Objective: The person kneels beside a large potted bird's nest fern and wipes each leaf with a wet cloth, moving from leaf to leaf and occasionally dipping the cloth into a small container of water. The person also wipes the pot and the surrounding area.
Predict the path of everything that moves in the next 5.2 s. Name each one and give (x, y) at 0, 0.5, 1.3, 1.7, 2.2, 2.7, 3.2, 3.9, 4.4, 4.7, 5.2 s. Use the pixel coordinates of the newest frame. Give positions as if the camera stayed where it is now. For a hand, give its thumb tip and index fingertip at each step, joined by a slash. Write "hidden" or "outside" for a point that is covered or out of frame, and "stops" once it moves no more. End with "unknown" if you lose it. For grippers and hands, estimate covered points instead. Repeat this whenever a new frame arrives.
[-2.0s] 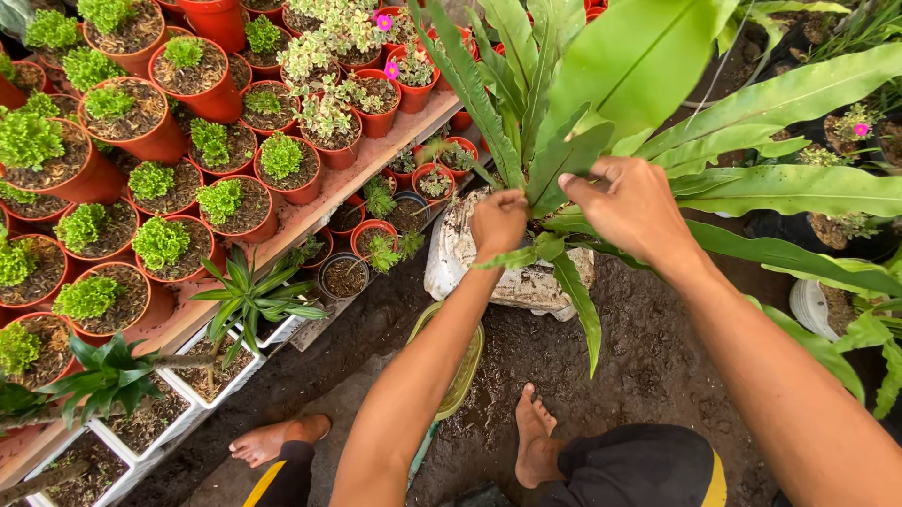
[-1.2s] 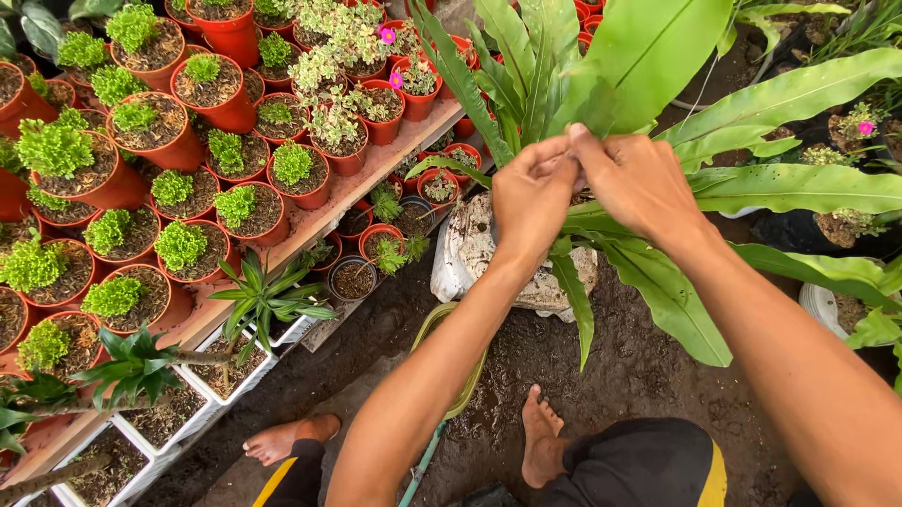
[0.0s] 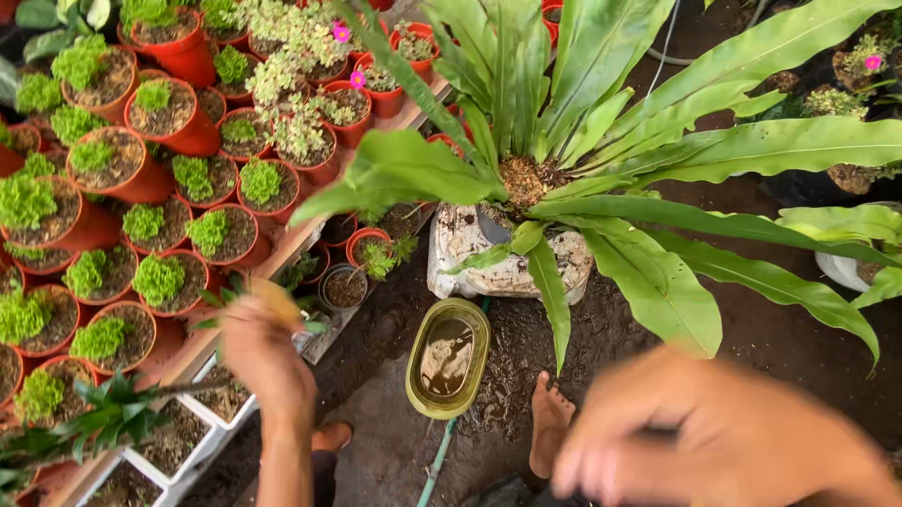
small yellow-brown wiping cloth: (278, 303) (384, 267) (558, 209) (528, 279) (530, 257) hidden hidden hidden hidden hidden hidden
left hand: (254, 307)/(264, 306) (453, 379)/(447, 369) (529, 231)/(536, 219) (502, 261)/(529, 265) (508, 251)/(526, 245) (496, 247)/(502, 235) (493, 237)/(498, 230) (505, 238)/(500, 234) (511, 247)/(505, 235) (510, 248)/(508, 238) (501, 241)/(504, 232)
right hand: (619, 471)/(599, 478) (457, 388)/(451, 397) (524, 271)/(491, 270) (539, 263)/(508, 257) (531, 258)/(512, 256) (503, 275)/(505, 244) (501, 283)/(505, 247) (509, 281)/(508, 245) (511, 282)/(507, 243) (507, 288)/(505, 244) (505, 286)/(505, 238)

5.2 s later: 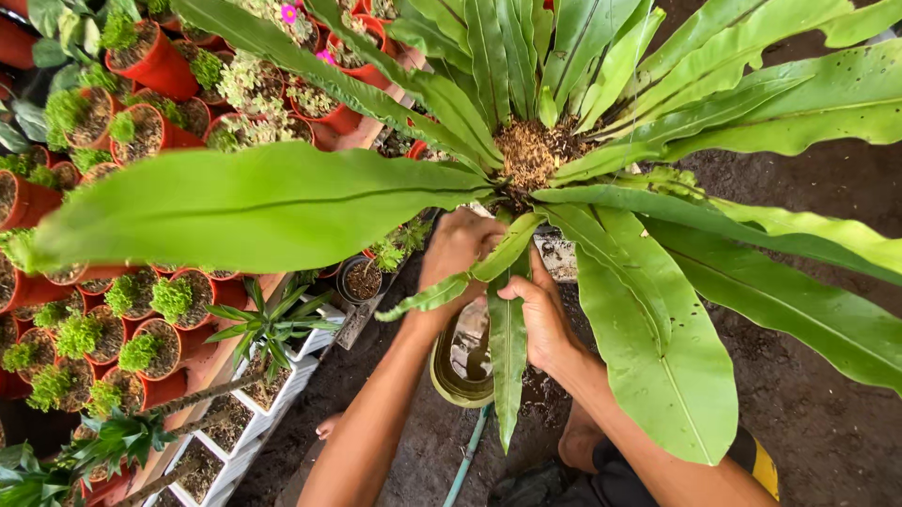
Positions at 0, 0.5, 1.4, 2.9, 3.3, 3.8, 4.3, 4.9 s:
small yellow-brown wiping cloth: hidden hidden hidden (469, 274) (484, 301) (510, 346) hidden hidden
left hand: (498, 237)/(504, 225) (479, 353)/(480, 353) (506, 235)/(502, 224) (460, 281)/(465, 266) (474, 358)/(470, 352) (475, 366)/(493, 354) (506, 229)/(504, 224) (443, 320)/(461, 307)
right hand: (504, 291)/(509, 228) (507, 293)/(505, 234) (508, 294)/(532, 236) (502, 308)/(502, 247) (505, 307)/(505, 253) (514, 291)/(517, 257) (534, 276)/(492, 265) (562, 275)/(508, 259)

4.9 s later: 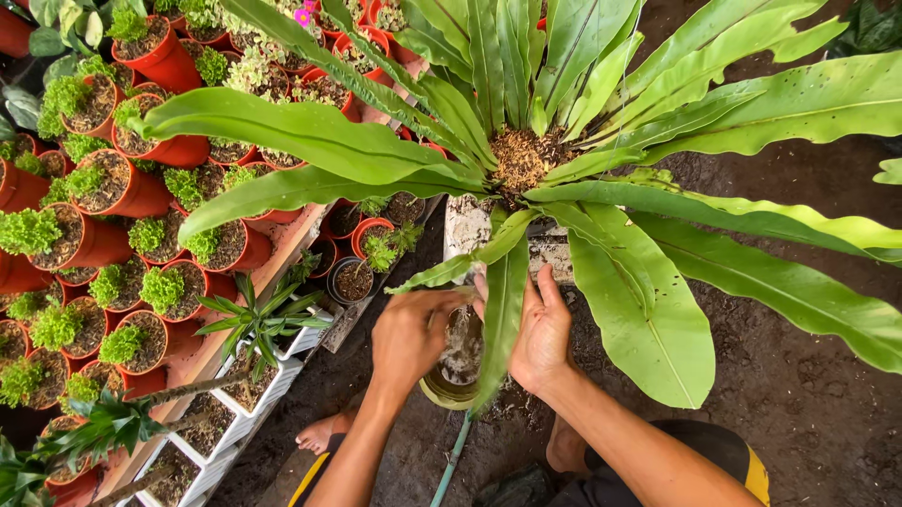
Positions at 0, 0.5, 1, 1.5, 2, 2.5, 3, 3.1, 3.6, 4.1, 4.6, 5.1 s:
small yellow-brown wiping cloth: hidden hidden (407, 363) (573, 107) hidden hidden hidden hidden hidden (515, 55) hidden hidden
left hand: (437, 313)/(455, 301) (472, 379)/(461, 362) (396, 367)/(403, 357) (537, 109)/(531, 115) (468, 126)/(462, 116) (483, 74)/(480, 70) (465, 82)/(468, 76) (470, 103)/(476, 103) (498, 99)/(508, 101) (500, 66)/(506, 69) (506, 99)/(517, 104) (496, 98)/(508, 99)
right hand: (552, 268)/(500, 255) (563, 267)/(520, 265) (543, 267)/(514, 259) (540, 264)/(515, 255) (536, 271)/(519, 255) (546, 271)/(520, 257) (540, 267)/(516, 256) (542, 269)/(515, 257) (541, 269)/(516, 260) (537, 270)/(514, 260) stops

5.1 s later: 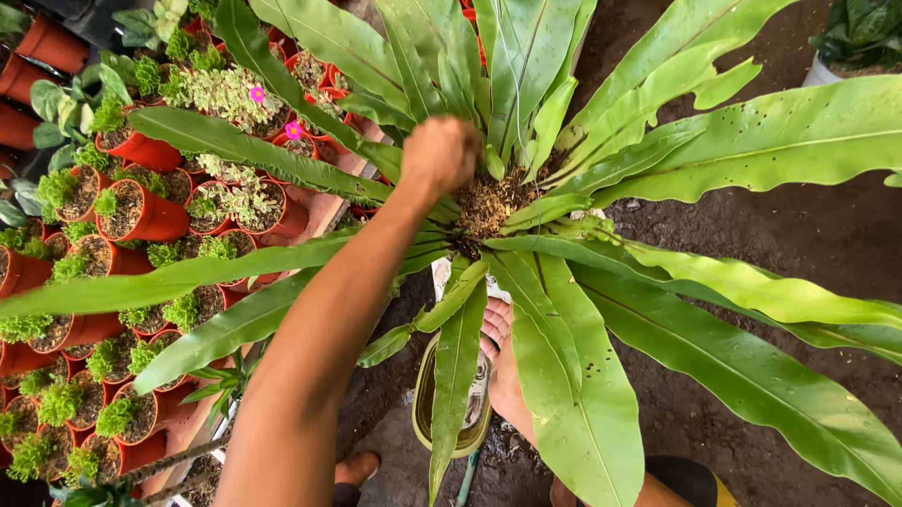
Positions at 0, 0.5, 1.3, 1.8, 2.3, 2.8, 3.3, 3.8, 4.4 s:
small yellow-brown wiping cloth: hidden hidden hidden hidden (402, 436) (374, 442) (359, 446) (510, 95) (529, 78)
left hand: (457, 143)/(470, 142) (427, 132)/(425, 131) (444, 164)/(433, 153) (438, 135)/(443, 126) (375, 469)/(368, 459) (472, 386)/(477, 384) (356, 443)/(367, 421) (493, 95)/(501, 83) (524, 92)/(514, 94)
right hand: (512, 312)/(488, 305) (516, 310)/(490, 303) (509, 312)/(489, 304) (520, 311)/(495, 307) (521, 310)/(502, 303) (493, 356)/(489, 345) (462, 421)/(452, 409) (447, 421)/(439, 411) (439, 426)/(434, 417)

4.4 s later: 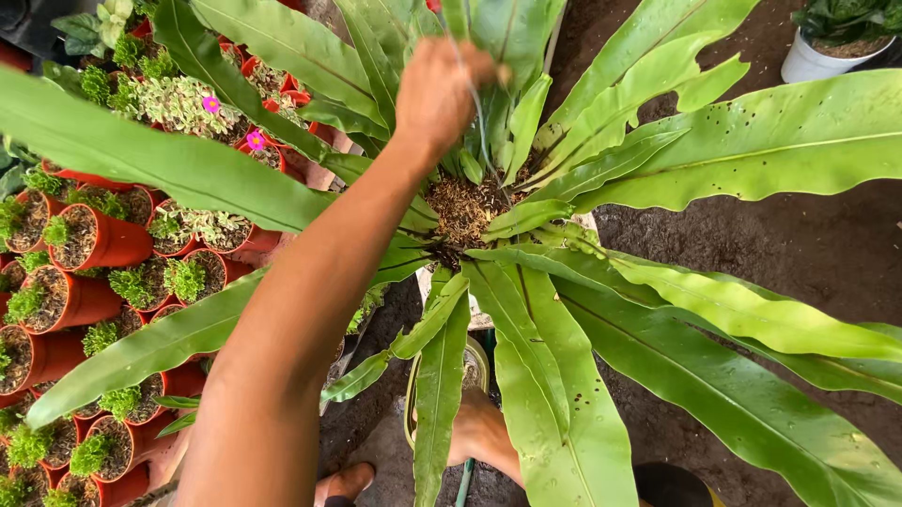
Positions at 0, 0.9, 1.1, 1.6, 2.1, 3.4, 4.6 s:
small yellow-brown wiping cloth: (502, 73) (504, 65) (504, 64) (530, 100) (587, 155) (581, 186) hidden
left hand: (497, 88)/(488, 91) (479, 147)/(474, 132) (497, 73)/(488, 78) (504, 123)/(519, 118) (565, 160)/(578, 165) (576, 187)/(577, 190) (497, 200)/(483, 171)

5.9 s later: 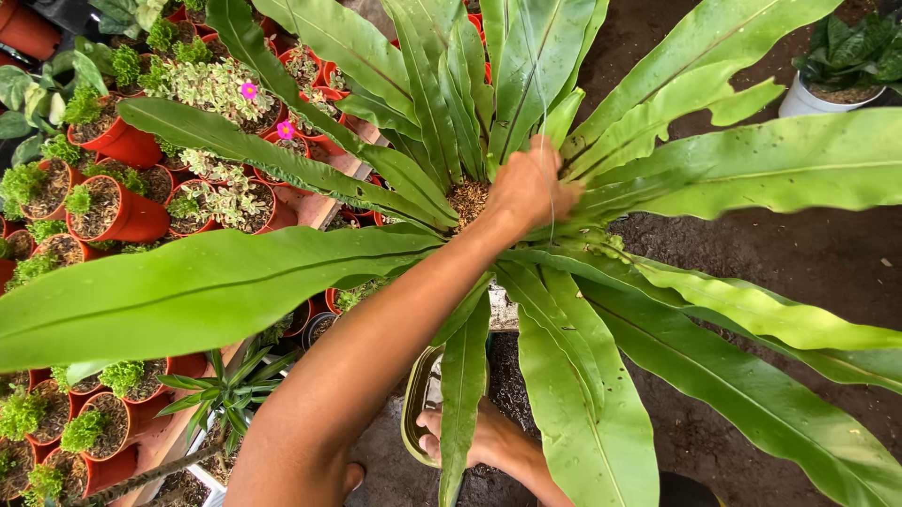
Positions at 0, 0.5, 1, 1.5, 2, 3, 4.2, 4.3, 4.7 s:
left hand: (561, 186)/(545, 170) (533, 227)/(521, 182) (465, 202)/(451, 201) (461, 198)/(451, 202) (450, 216)/(435, 215) (448, 415)/(447, 410) (456, 416)/(456, 412) (456, 416)/(457, 400) (462, 414)/(458, 409)
right hand: (429, 444)/(438, 430) (429, 443)/(434, 428) (427, 447)/(429, 434) (422, 447)/(425, 430) (424, 443)/(425, 428) (462, 404)/(460, 386) (531, 276)/(543, 263) (532, 267)/(546, 258) (530, 276)/(532, 266)

